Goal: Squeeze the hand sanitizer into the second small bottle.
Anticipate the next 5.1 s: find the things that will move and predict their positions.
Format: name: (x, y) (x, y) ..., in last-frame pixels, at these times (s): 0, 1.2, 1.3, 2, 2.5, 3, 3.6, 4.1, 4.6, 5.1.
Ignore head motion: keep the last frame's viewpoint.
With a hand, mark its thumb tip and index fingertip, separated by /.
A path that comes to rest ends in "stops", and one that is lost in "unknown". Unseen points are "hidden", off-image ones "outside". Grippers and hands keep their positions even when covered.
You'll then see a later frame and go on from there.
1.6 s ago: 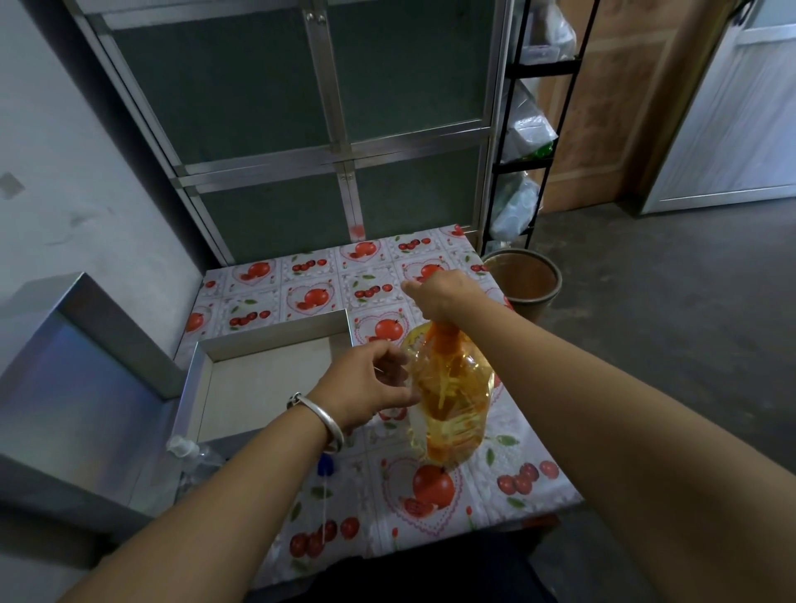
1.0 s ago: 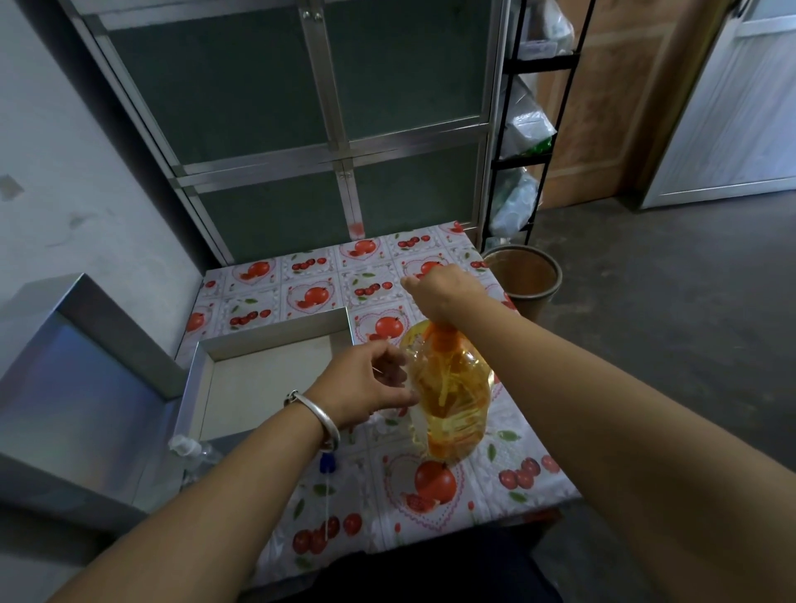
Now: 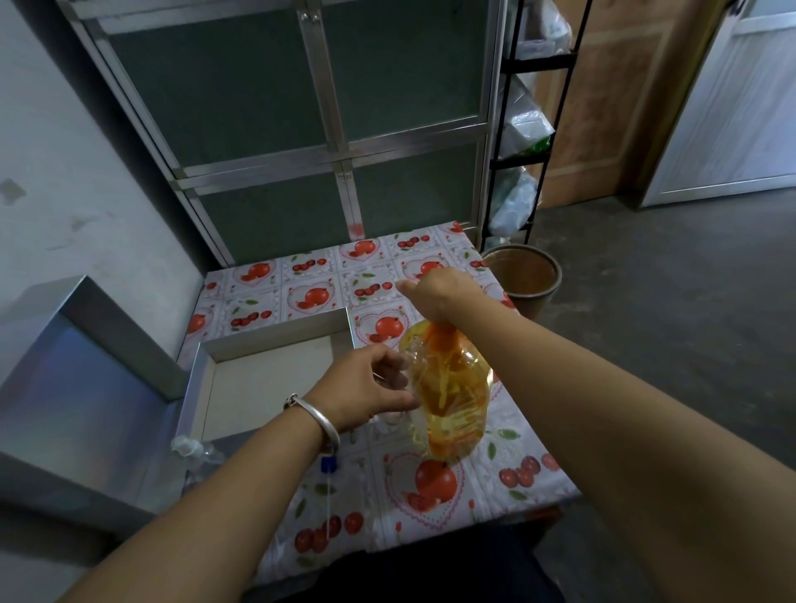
right hand: (397, 277)/(423, 300) (398, 275)/(423, 301) (395, 275)/(419, 290) (403, 272)/(424, 290) (399, 271)/(419, 293) (398, 273)/(418, 279) (399, 271)/(418, 291) (399, 271)/(423, 298) (406, 274)/(415, 272) (397, 275)/(418, 285)

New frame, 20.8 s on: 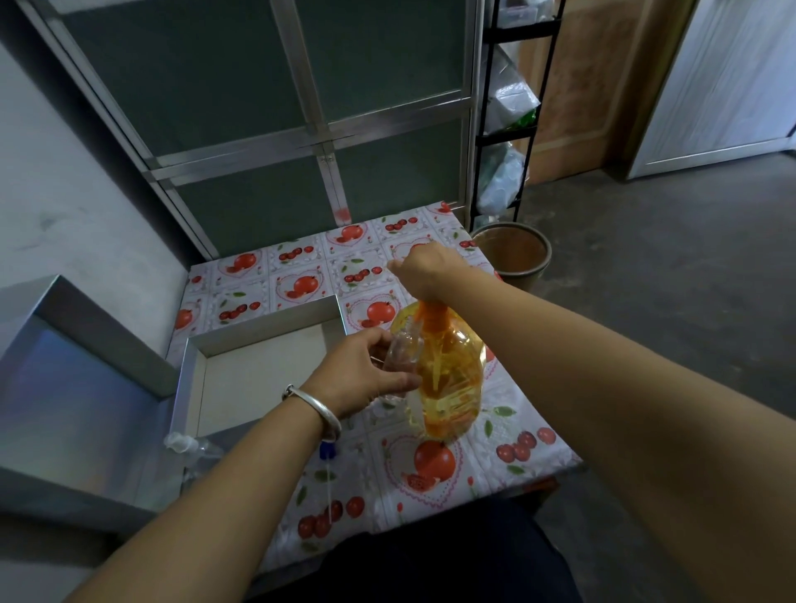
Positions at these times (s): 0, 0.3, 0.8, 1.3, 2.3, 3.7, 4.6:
right hand: (393, 260)/(405, 281) (391, 257)/(399, 262) (395, 258)/(402, 274) (396, 260)/(410, 279) (394, 255)/(404, 276) (400, 259)/(396, 276) (401, 259)/(396, 250)

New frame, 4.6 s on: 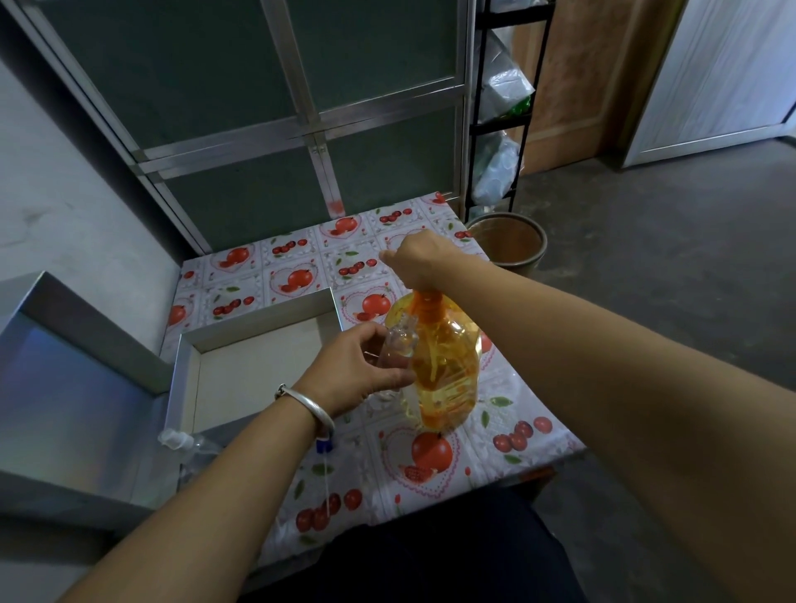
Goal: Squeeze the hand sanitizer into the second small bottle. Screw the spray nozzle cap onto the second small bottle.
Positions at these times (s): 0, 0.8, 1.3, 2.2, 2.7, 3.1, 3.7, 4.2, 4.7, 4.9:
small clear plastic bottle: (397, 347) (398, 346) (397, 346) (395, 343) (397, 344) (398, 344) (398, 349) (344, 356) (258, 408) (253, 423)
left hand: (416, 376)/(406, 343) (417, 375)/(407, 343) (417, 373)/(407, 341) (415, 373)/(403, 340) (416, 374)/(405, 342) (417, 375)/(406, 341) (418, 375)/(403, 349) (369, 376)/(348, 338) (285, 424)/(259, 393) (278, 434)/(252, 405)
right hand: (395, 250)/(389, 240) (386, 245)/(392, 264) (389, 247)/(388, 269) (401, 238)/(383, 249) (393, 249)/(381, 263) (392, 246)/(384, 257) (374, 245)/(390, 260) (329, 266)/(346, 276) (316, 394)/(316, 398) (305, 425)/(318, 418)

